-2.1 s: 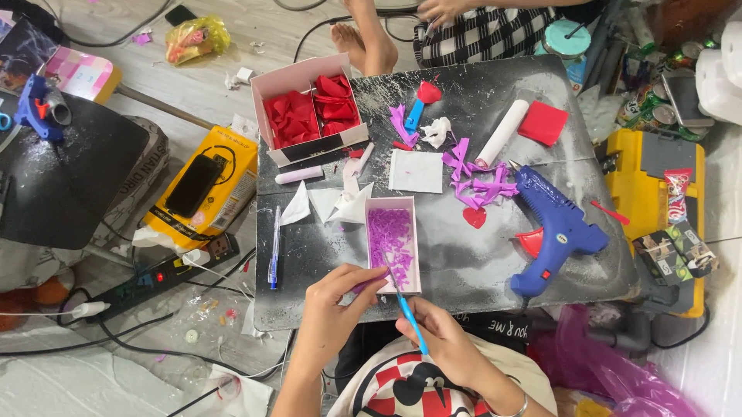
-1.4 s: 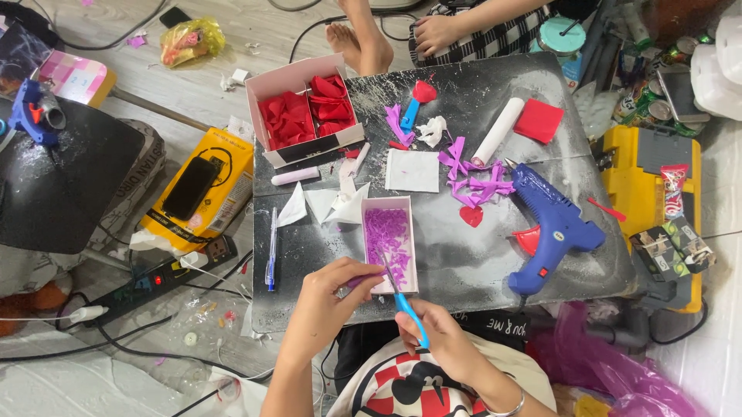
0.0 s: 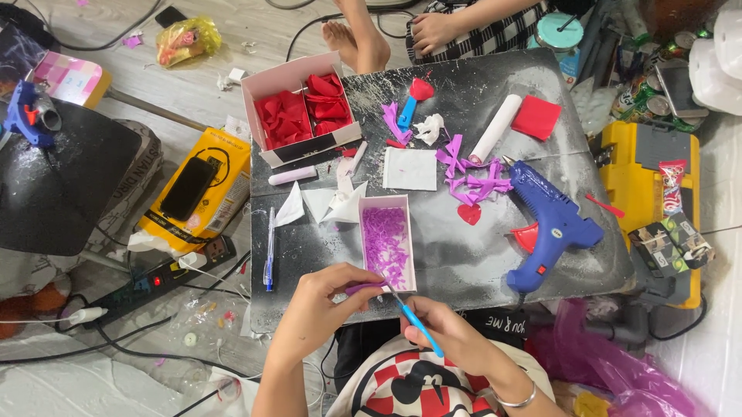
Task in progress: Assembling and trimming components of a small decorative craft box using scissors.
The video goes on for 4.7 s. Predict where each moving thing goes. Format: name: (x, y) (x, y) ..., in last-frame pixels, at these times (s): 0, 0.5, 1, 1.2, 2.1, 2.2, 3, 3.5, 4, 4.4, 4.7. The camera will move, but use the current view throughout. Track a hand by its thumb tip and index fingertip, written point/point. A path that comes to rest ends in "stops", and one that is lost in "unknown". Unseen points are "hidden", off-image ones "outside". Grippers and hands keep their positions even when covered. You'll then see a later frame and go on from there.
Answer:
folded purple paper strip: (364, 287) (364, 288) (360, 288) (359, 287) (369, 274) (369, 274) (362, 271) (359, 279) stops
left hand: (376, 297)/(380, 284) (374, 300)/(379, 287) (372, 300)/(375, 286) (371, 298)/(374, 284) (366, 282)/(375, 271) (367, 283)/(375, 271) (369, 285)/(373, 272) stops

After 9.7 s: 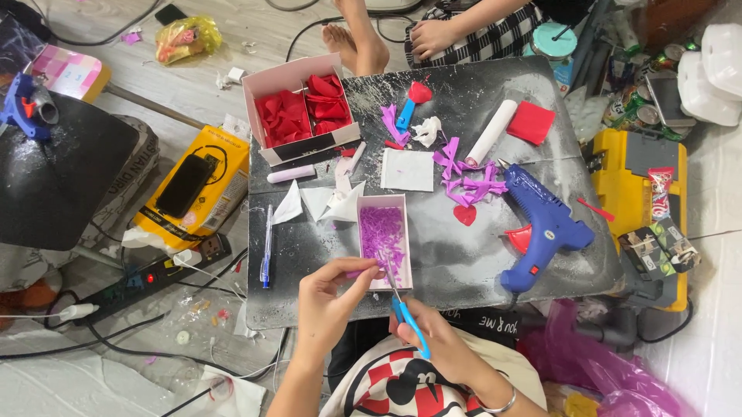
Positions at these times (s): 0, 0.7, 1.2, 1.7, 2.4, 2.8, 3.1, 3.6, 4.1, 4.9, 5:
folded purple paper strip: (362, 272) (364, 276) (362, 275) (362, 275) (363, 277) (363, 275) (367, 271) (376, 271) stops

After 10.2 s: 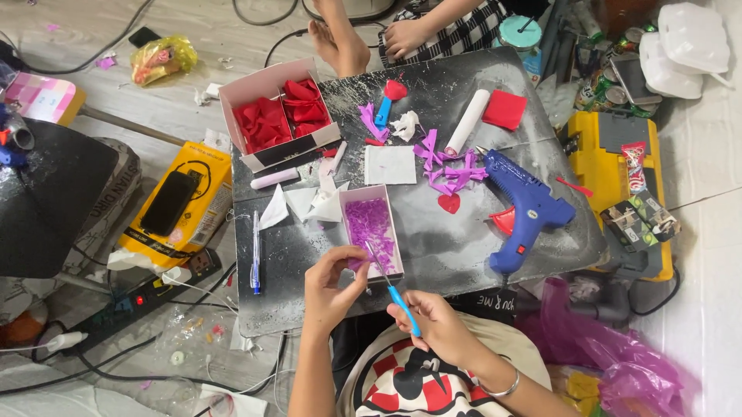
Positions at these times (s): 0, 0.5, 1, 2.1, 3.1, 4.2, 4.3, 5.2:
left hand: (368, 271)/(364, 257) (368, 286)/(362, 277) (365, 277)/(358, 272) (365, 273)/(355, 268) (368, 281)/(352, 275) (364, 272)/(348, 264) (364, 271)/(348, 263) (364, 276)/(357, 266)

